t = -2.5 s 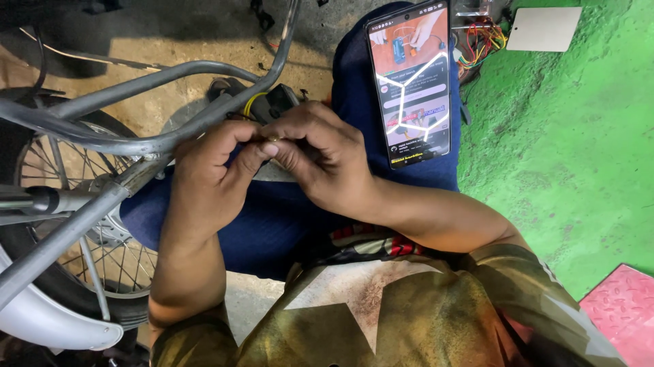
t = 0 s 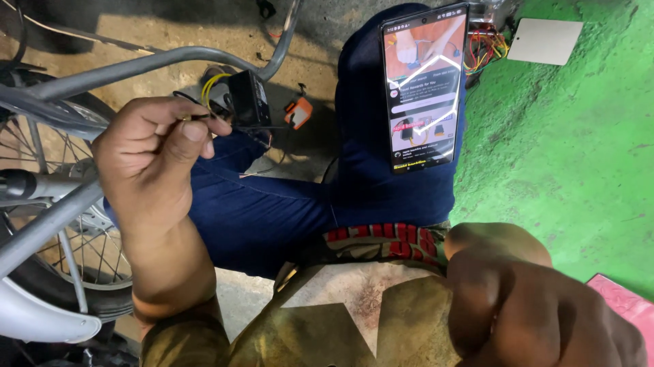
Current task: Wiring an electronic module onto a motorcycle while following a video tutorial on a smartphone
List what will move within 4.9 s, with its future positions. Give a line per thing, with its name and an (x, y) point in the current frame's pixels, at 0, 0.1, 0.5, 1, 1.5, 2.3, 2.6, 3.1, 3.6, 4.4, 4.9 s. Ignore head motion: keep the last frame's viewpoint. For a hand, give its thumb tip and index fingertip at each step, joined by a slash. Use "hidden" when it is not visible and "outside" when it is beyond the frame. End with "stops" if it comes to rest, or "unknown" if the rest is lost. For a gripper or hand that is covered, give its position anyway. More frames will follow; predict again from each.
black relay module with wires: (246, 100) (246, 101) (248, 104) (224, 98) (186, 91) (179, 89) (173, 89) (181, 94) (196, 91) (199, 85) (198, 86)
left hand: (196, 124)/(196, 114) (195, 125)/(196, 113) (195, 125)/(195, 115) (181, 117)/(183, 102) (139, 107)/(142, 86) (123, 107)/(120, 97) (112, 109)/(111, 96) (117, 115)/(116, 99) (117, 115)/(113, 98) (114, 112)/(109, 104) (112, 113)/(106, 104)

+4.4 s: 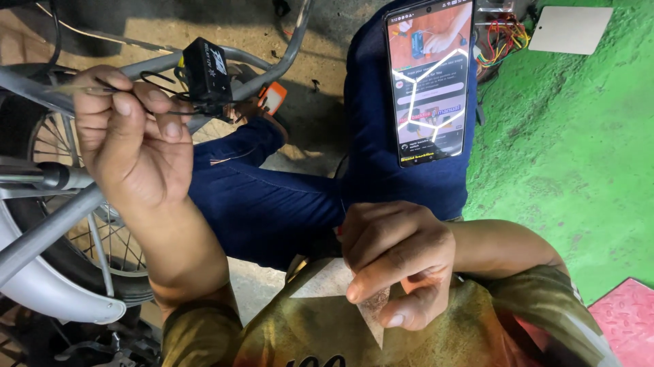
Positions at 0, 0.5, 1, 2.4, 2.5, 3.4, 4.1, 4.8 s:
black relay module with wires: (207, 71) (206, 72) (194, 77) (201, 69) (201, 69) (194, 79) (195, 72) (196, 72)
left hand: (128, 97)/(123, 90) (126, 98)/(121, 89) (122, 99)/(119, 90) (121, 98)/(116, 88) (121, 97)/(116, 87) (115, 104)/(114, 92) (114, 101)/(107, 89) (114, 102)/(106, 91)
right hand: (387, 315)/(349, 292) (383, 312)/(346, 292) (364, 317)/(333, 294) (373, 309)/(338, 289) (374, 310)/(338, 289) (357, 306)/(329, 282) (350, 305)/(321, 284) (359, 303)/(327, 283)

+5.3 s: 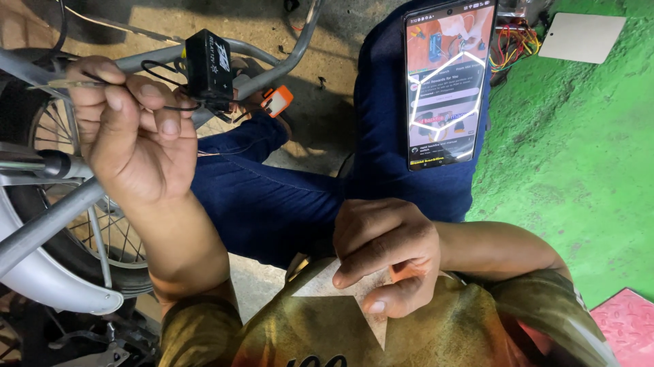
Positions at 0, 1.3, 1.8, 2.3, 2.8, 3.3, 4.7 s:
black relay module with wires: (207, 65) (208, 66) (208, 64) (208, 65) (208, 64) (206, 77) (227, 107)
left hand: (122, 93)/(115, 82) (122, 94)/(115, 83) (122, 94)/(115, 82) (123, 94)/(115, 81) (125, 91)/(115, 79) (131, 96)/(115, 88) (161, 136)/(165, 118)
right hand: (367, 302)/(338, 282) (368, 299)/(339, 280) (364, 301)/(335, 280) (363, 304)/(334, 283) (363, 302)/(333, 281) (337, 262)/(318, 244) (280, 119)/(284, 119)

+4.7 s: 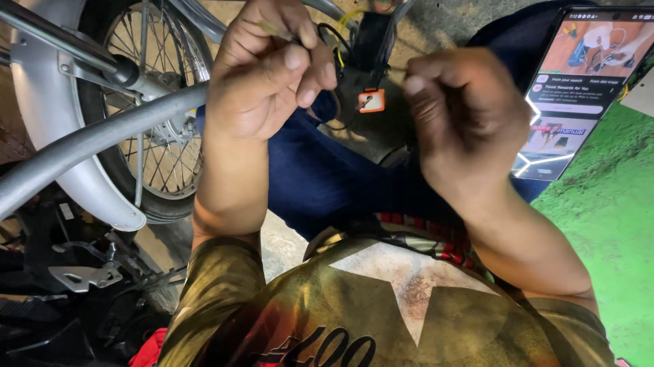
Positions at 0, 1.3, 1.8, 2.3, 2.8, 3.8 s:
black relay module with wires: (370, 46) (371, 146) (368, 144) (368, 134) (377, 125) (388, 128)
left hand: (298, 56)/(301, 40) (327, 213)/(331, 222) (321, 202)/(332, 215) (311, 158)/(332, 170) (309, 144)/(329, 146) (320, 152)/(334, 148)
right hand: (414, 75)/(417, 76) (494, 73)/(505, 71) (493, 84)/(508, 83) (458, 136)/(469, 127) (445, 155)/(455, 147) (444, 176)/(448, 163)

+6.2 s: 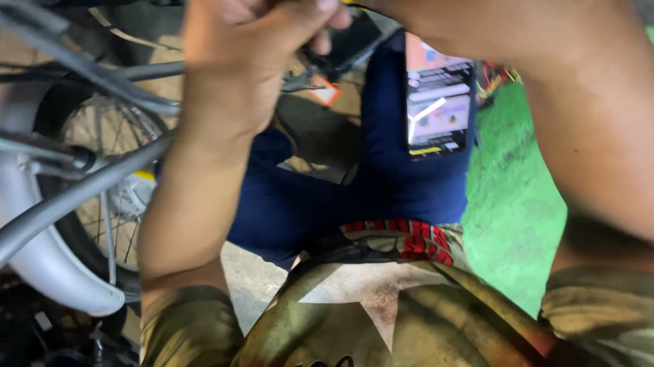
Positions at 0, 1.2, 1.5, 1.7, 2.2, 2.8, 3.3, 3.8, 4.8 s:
black relay module with wires: (347, 43) (246, 99) (157, 104) (243, 88) (361, 68) (309, 82) (364, 131) (363, 139) (381, 112)
wire stripper with teal handles: hidden hidden hidden hidden hidden (589, 117) (533, 111) (384, 96) hidden
left hand: outside/(327, 2) (180, 105)/(194, 110) (109, 138)/(96, 137) (206, 95)/(204, 88) (328, 53)/(325, 44) (266, 83)/(264, 78) (304, 128)/(310, 124) (316, 138)/(326, 121) (326, 91)/(328, 73)
right hand: (543, 29)/(561, 8) (454, 144)/(476, 120) (464, 148)/(475, 127) (423, 170)/(427, 162) (440, 168)/(428, 157) (567, 137)/(586, 115) unknown

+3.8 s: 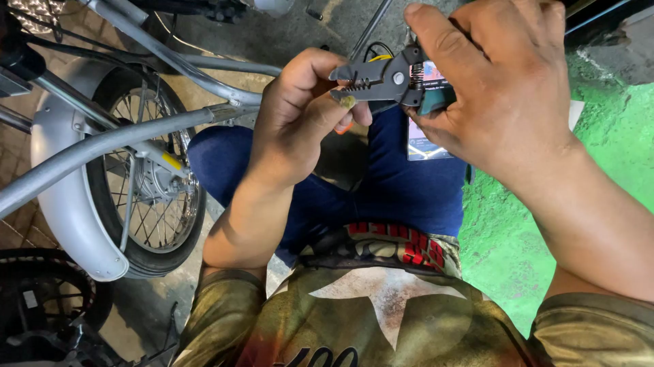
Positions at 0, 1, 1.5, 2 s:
black relay module with wires: (380, 100) (395, 87) (388, 64) (381, 42)
left hand: (346, 93)/(354, 85) (357, 63)/(360, 52) unknown

